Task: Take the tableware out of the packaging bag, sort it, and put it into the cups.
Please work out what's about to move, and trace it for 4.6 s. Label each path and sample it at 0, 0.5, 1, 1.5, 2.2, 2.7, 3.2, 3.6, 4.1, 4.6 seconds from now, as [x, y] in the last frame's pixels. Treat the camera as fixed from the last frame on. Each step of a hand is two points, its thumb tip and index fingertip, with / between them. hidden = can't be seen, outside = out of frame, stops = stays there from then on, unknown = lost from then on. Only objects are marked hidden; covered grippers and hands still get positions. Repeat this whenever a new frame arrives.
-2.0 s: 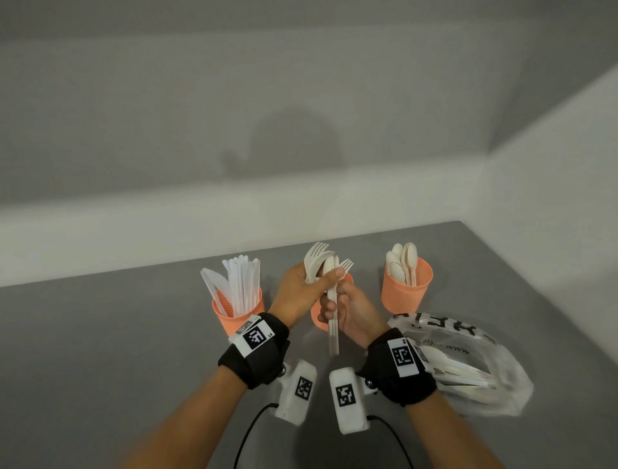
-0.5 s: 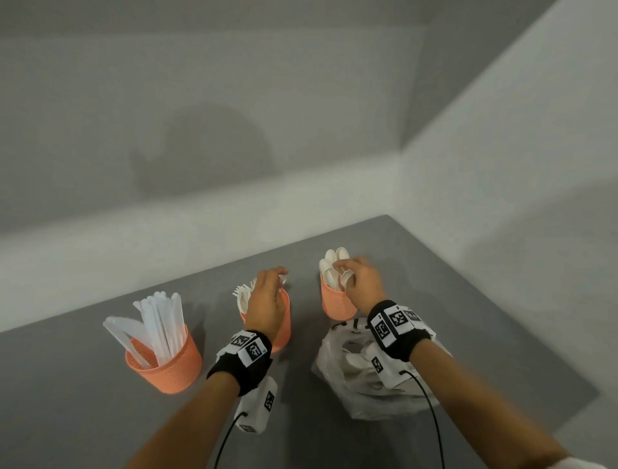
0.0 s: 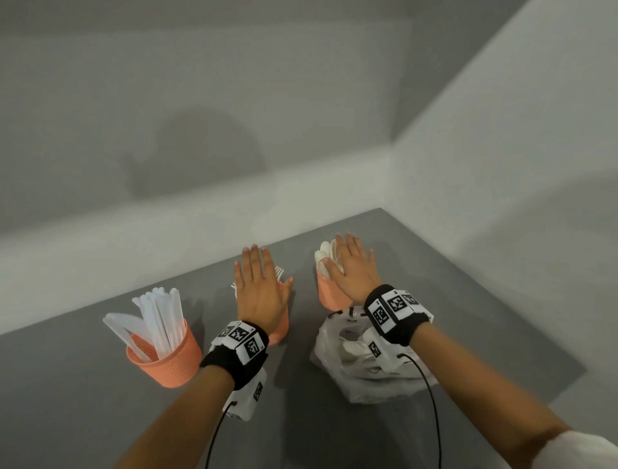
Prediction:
clear plastic bag with black lettering: [367, 363] [376, 375] [378, 384] [374, 388] [370, 387] [367, 389] [365, 379] [370, 382] stops
bunch of mixed white cutlery: hidden hidden [349, 348] [344, 343] [346, 343] [347, 347] [346, 311] [317, 268] [274, 279] [265, 291]
left hand: [291, 280]/[268, 258] [338, 342]/[342, 326] [330, 350]/[344, 326] [324, 340]/[336, 317] [323, 339]/[333, 316] [327, 342]/[334, 319] [319, 344]/[330, 320] [275, 307]/[290, 313] [255, 293]/[282, 288] [285, 322]/[284, 322]
right hand: [326, 259]/[336, 239] [361, 345]/[359, 341] [347, 364]/[353, 338] [347, 364]/[340, 333] [354, 366]/[339, 340] [349, 361]/[335, 346] [344, 331]/[340, 323] [295, 259]/[296, 256] [254, 281]/[257, 282] [242, 295]/[247, 313]

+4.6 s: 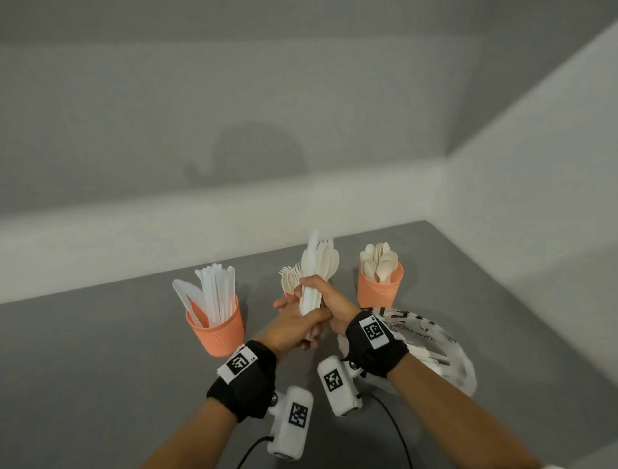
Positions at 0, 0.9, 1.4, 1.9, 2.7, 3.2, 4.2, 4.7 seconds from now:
bunch of mixed white cutlery: [315, 278] [311, 286] [312, 296] [316, 303] [316, 304] [317, 306] [315, 308] [317, 311]
bunch of white plastic knives: hidden hidden [290, 264] [269, 281] [262, 289] [258, 285] [259, 285] [245, 262]
left hand: [329, 310]/[328, 310] [298, 264]/[293, 263] [287, 262]/[285, 265] [285, 261]/[285, 271] [282, 266]/[287, 276] [252, 259]/[264, 262] [272, 249]/[276, 259] [238, 241]/[254, 253]
right hand: [294, 279]/[297, 295] [293, 298]/[297, 288] [294, 296]/[294, 304] [302, 305]/[301, 316] [307, 302]/[297, 313] [311, 313]/[295, 318] [307, 309]/[304, 323] [304, 317]/[301, 330]

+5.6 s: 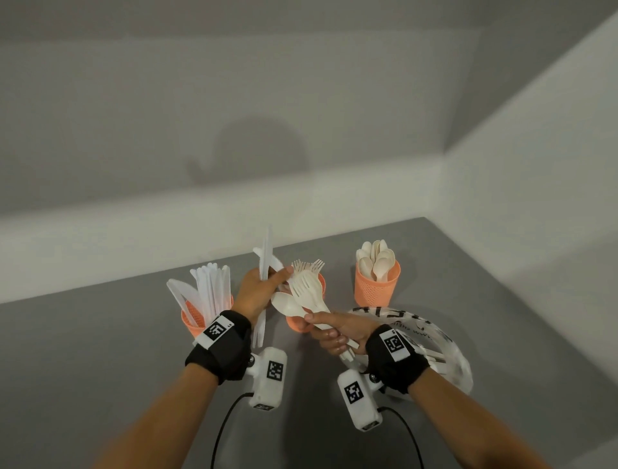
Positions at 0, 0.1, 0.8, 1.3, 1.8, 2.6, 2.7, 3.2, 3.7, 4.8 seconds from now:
bunch of mixed white cutlery: [315, 309] [314, 309] [313, 289] [313, 294] [320, 292] [309, 287] [307, 288] [306, 290] [305, 293] [319, 293]
bunch of white plastic knives: [264, 282] [265, 283] [252, 291] [275, 290] [258, 289] [181, 262] [189, 271] [202, 281] hidden hidden
left hand: [290, 266]/[286, 278] [288, 266]/[289, 278] [274, 263]/[263, 285] [296, 275]/[293, 289] [269, 255]/[278, 278] [188, 239]/[199, 270] [201, 249]/[209, 278] [221, 272]/[221, 291] [234, 261]/[230, 255] [258, 259]/[267, 254]
right hand: [304, 316]/[303, 328] [302, 315]/[301, 328] [302, 292]/[300, 281] [295, 291]/[293, 297] [308, 300]/[302, 295] [291, 279]/[300, 296] [291, 278]/[287, 291] [286, 286]/[275, 279] [284, 289]/[275, 284] [316, 283]/[300, 294]

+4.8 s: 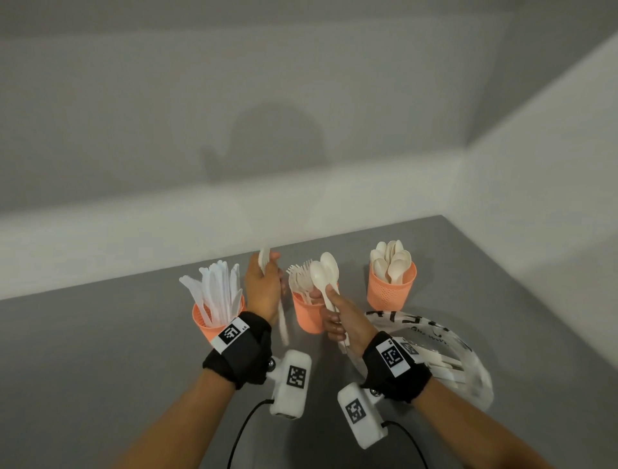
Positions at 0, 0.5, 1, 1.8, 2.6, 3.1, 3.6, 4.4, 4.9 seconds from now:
clear plastic bag with black lettering: [435, 358] [435, 358] [435, 358] [435, 358] [435, 358] [435, 358] [433, 381] [422, 373] [414, 376]
bunch of mixed white cutlery: [331, 296] [324, 301] [323, 299] [354, 274] [403, 263] hidden hidden hidden hidden
few white plastic forks: [272, 290] [283, 289] [280, 287] [307, 264] [310, 268] hidden hidden hidden hidden
left hand: [270, 259]/[279, 255] [302, 275]/[302, 272] [300, 272]/[299, 266] [325, 251]/[321, 256] [311, 260]/[318, 255] [330, 283]/[319, 260] [371, 314]/[376, 310] [363, 340]/[379, 325] [364, 339]/[377, 323]
right hand: [328, 285]/[312, 296] [320, 281]/[300, 302] [323, 285]/[306, 298] [344, 276]/[336, 271] [408, 258]/[409, 247] [378, 259]/[389, 245] [379, 324]/[384, 334] [405, 368]/[398, 337] [386, 359]/[384, 335]

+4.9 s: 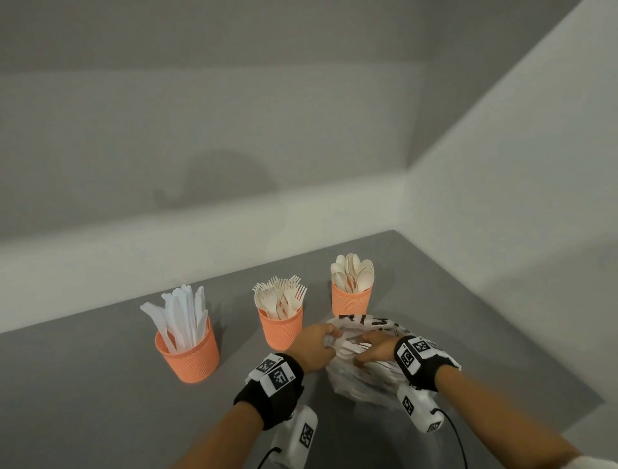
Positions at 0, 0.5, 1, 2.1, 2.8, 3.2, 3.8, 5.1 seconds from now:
bunch of mixed white cutlery: [351, 348] [354, 342] [356, 344] [355, 345] [356, 277] [277, 275] [268, 286] [261, 306]
left hand: [329, 346]/[341, 330] [327, 335]/[330, 322] [324, 331]/[327, 325] [314, 334]/[316, 339] [304, 303]/[315, 305] [263, 307]/[281, 301] [287, 328]/[286, 306] [238, 286]/[239, 292]
right hand: [352, 364]/[350, 343] [359, 357]/[349, 332] [360, 355]/[350, 347] [362, 355]/[347, 346] [338, 268]/[345, 272] [260, 270]/[264, 265] [246, 287]/[248, 295] [242, 303]/[237, 310]

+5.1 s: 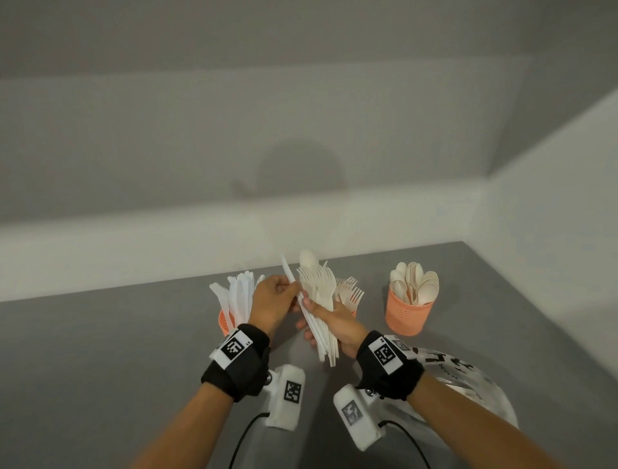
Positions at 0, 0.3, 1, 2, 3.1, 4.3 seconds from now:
bunch of mixed white cutlery: [319, 305] [326, 306] [319, 311] [313, 296] [325, 307] [331, 308]
few white plastic knives: [301, 298] [298, 301] [213, 272] hidden hidden hidden
few white plastic forks: hidden hidden hidden hidden [277, 298] [297, 309]
left hand: [298, 281]/[299, 287] [295, 282]/[281, 265] [205, 252]/[191, 230] [322, 293]/[307, 295] [294, 279]/[296, 277] [307, 287]/[311, 298]
right hand: [301, 299]/[295, 304] [303, 301]/[300, 303] [302, 302]/[294, 309] [300, 304]/[300, 295] [320, 297]/[308, 309] [318, 297]/[311, 312]

